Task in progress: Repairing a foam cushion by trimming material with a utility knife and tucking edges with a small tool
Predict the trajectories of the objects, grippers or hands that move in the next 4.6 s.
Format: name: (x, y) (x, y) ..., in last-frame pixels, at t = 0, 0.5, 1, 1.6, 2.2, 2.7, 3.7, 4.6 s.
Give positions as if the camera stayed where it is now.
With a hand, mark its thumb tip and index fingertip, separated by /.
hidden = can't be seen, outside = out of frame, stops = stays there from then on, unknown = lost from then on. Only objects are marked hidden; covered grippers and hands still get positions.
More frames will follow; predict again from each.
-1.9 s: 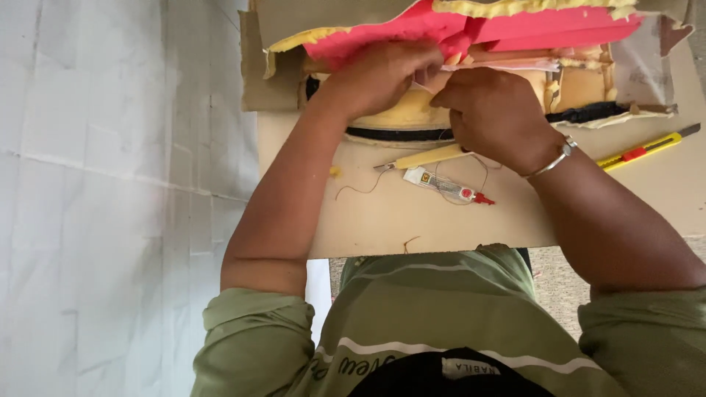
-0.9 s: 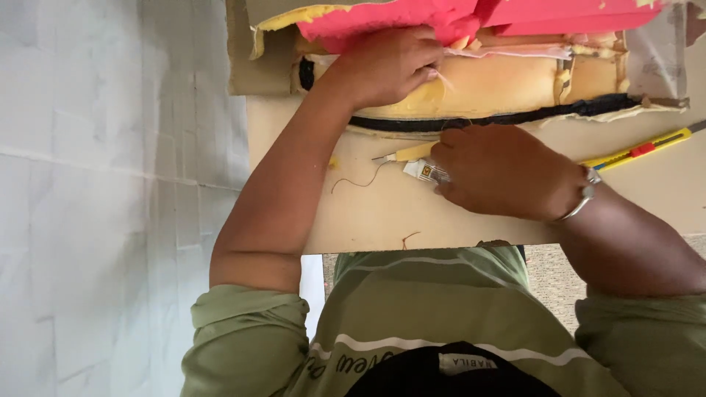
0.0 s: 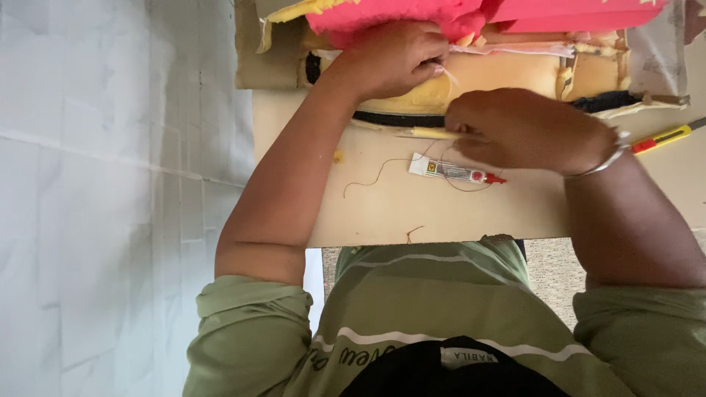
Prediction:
craft knife with pale yellow handle: (439, 133) (502, 77) (539, 69) (515, 76) (533, 80) (524, 80) (536, 76) (521, 78)
left hand: (437, 68)/(430, 70) (446, 64)/(441, 67) (444, 62)/(439, 66) (453, 65)/(445, 65) (453, 62)/(449, 65) (453, 69)/(447, 69) (450, 68)/(461, 56) (464, 68)/(465, 55)
right hand: (463, 141)/(473, 140) (540, 80)/(515, 74) (564, 81)/(544, 66) (538, 83)/(537, 85) (555, 83)/(535, 72) (542, 84)/(534, 84) (556, 79)/(547, 82) (541, 79)/(527, 75)

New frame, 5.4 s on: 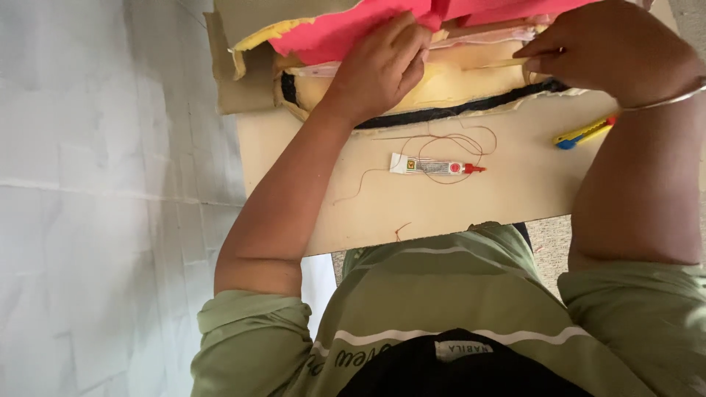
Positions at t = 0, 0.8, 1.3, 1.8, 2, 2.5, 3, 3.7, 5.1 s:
craft knife with pale yellow handle: (511, 62) (486, 58) (463, 72) (470, 74) (479, 64) (477, 59) (442, 76) (379, 88) hidden
left hand: (424, 50)/(421, 51) (417, 56)/(408, 56) (417, 53)/(408, 50) (411, 52)/(412, 47) (406, 61)/(422, 49) (406, 71)/(414, 64) (360, 60)/(357, 69) (338, 78)/(339, 79) (330, 80)/(322, 65)
right hand: (534, 59)/(528, 60) (505, 59)/(502, 61) (485, 72)/(479, 71) (493, 73)/(475, 70) (503, 63)/(505, 71) (496, 61)/(498, 58) (463, 78)/(446, 70) (398, 90)/(381, 77) (392, 102)/(376, 89)

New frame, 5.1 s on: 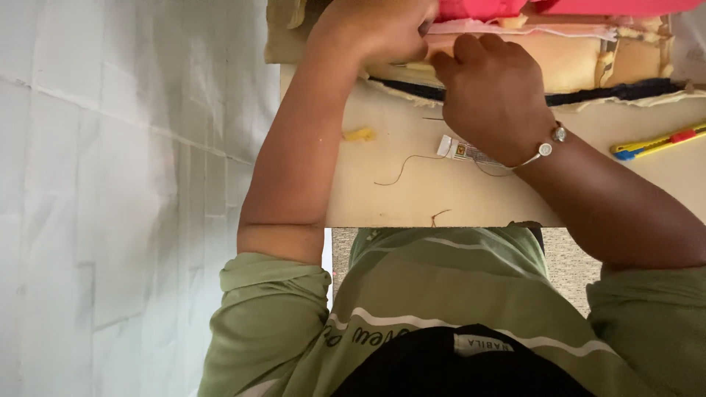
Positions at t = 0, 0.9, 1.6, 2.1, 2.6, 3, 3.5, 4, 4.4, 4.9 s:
craft knife with pale yellow handle: hidden (442, 72) (409, 70) (412, 76) (539, 47) (569, 61) (576, 53) (568, 50) (564, 51) (551, 61)
left hand: (401, 48)/(401, 28) (403, 48)/(398, 26) (400, 49)/(396, 25) (398, 45)/(396, 30) (433, 52)/(437, 52) (491, 75)/(488, 64) (478, 75)/(478, 80) (487, 78)/(477, 83) (481, 77)/(480, 84) (485, 84)/(480, 84)
right hand: (460, 83)/(445, 66) (483, 98)/(477, 91) (446, 92)/(438, 70) (451, 96)/(440, 76) (571, 54)/(575, 56) (594, 57)/(600, 67) (600, 52)/(609, 74) (595, 51)/(586, 49) (588, 52)/(584, 58) (574, 58)/(595, 75)

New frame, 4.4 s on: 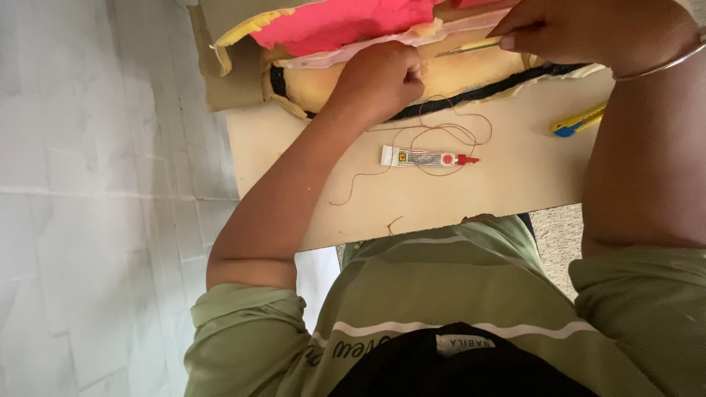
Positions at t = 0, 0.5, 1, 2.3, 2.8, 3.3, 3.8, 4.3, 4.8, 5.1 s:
craft knife with pale yellow handle: (483, 43) (471, 56) (476, 55) (456, 20) (439, 0) (462, 20) (456, 46) (458, 45) (462, 48) (458, 53)
left hand: (407, 84)/(408, 92) (411, 91)/(404, 93) (412, 81)/(415, 86) (432, 85)/(413, 62) (428, 73)/(408, 60) (430, 78)/(412, 61) (425, 86)/(409, 79) (417, 81)/(407, 78) (411, 84)/(406, 79) (425, 79)/(411, 78)
right hand: (504, 40)/(506, 45) (490, 49)/(516, 61) (501, 49)/(497, 54) (481, 19)/(448, 7) (458, 5)/outside (479, 34)/(460, 12) (479, 53)/(451, 31) (476, 47)/(464, 29) (488, 52)/(463, 39) (480, 55)/(470, 45)

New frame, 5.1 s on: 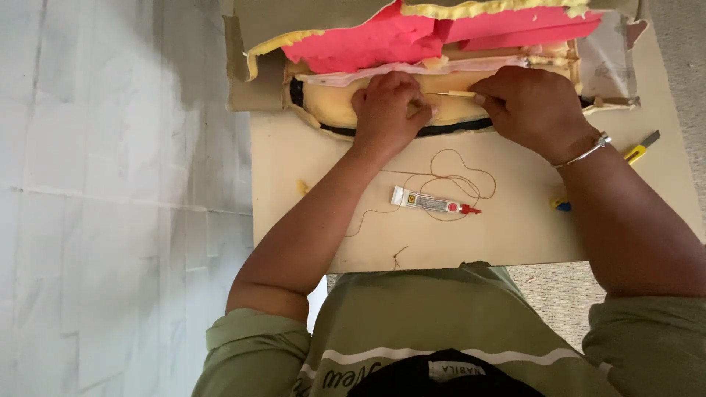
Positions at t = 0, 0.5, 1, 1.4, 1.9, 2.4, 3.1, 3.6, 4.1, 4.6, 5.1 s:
craft knife with pale yellow handle: (464, 94) (468, 96) (468, 98) (466, 95) (463, 96) (452, 97) (381, 114) (365, 108) (370, 103) (366, 99) (354, 103)
left hand: (433, 112)/(420, 110) (419, 114)/(417, 113) (423, 114)/(420, 109) (429, 111)/(414, 92) (425, 112)/(415, 95) (366, 111)/(367, 113) (341, 105)/(338, 103) (344, 90)/(328, 95) (341, 87)/(326, 95) (338, 84)/(335, 87) (335, 81)/(328, 87)
right hand: (483, 97)/(475, 88) (487, 97)/(486, 93) (484, 100)/(484, 96) (481, 100)/(476, 87) (480, 100)/(472, 88) (472, 103)/(457, 88) (404, 112)/(408, 115) (391, 108)/(374, 104) (413, 112)/(400, 108) (405, 111)/(388, 97) (390, 110)/(375, 101)

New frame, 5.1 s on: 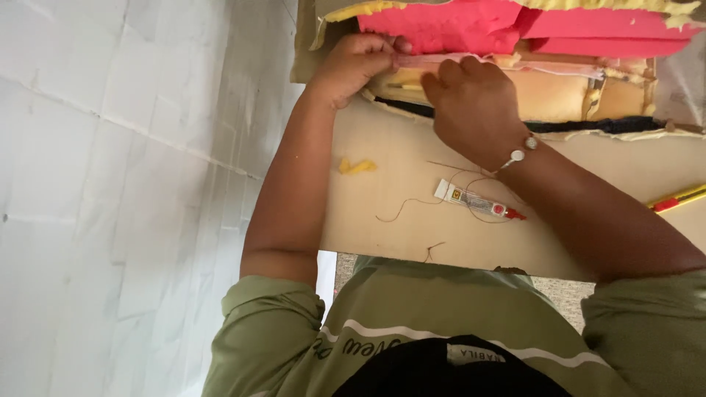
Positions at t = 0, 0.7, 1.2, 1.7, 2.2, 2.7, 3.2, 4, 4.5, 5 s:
craft knife with pale yellow handle: (415, 87) (427, 88) (422, 89) (416, 84) (407, 83) (430, 114) (414, 135) (434, 125) (430, 133) (463, 96)
left hand: (399, 63)/(391, 67) (395, 67)/(392, 68) (396, 63)/(394, 65) (394, 64)/(395, 66) (396, 60)/(395, 63) (394, 60)/(396, 63) (396, 54)/(396, 56) (407, 89)/(421, 65) (418, 58)/(421, 47) (414, 76)/(438, 56)
right hand: (451, 99)/(438, 87) (460, 106)/(455, 96) (458, 109)/(448, 95) (452, 103)/(443, 92) (440, 100)/(428, 82) (439, 120)/(422, 90) (428, 127)/(403, 95) (448, 127)/(434, 109) (451, 130)/(429, 111) (492, 99)/(436, 86)

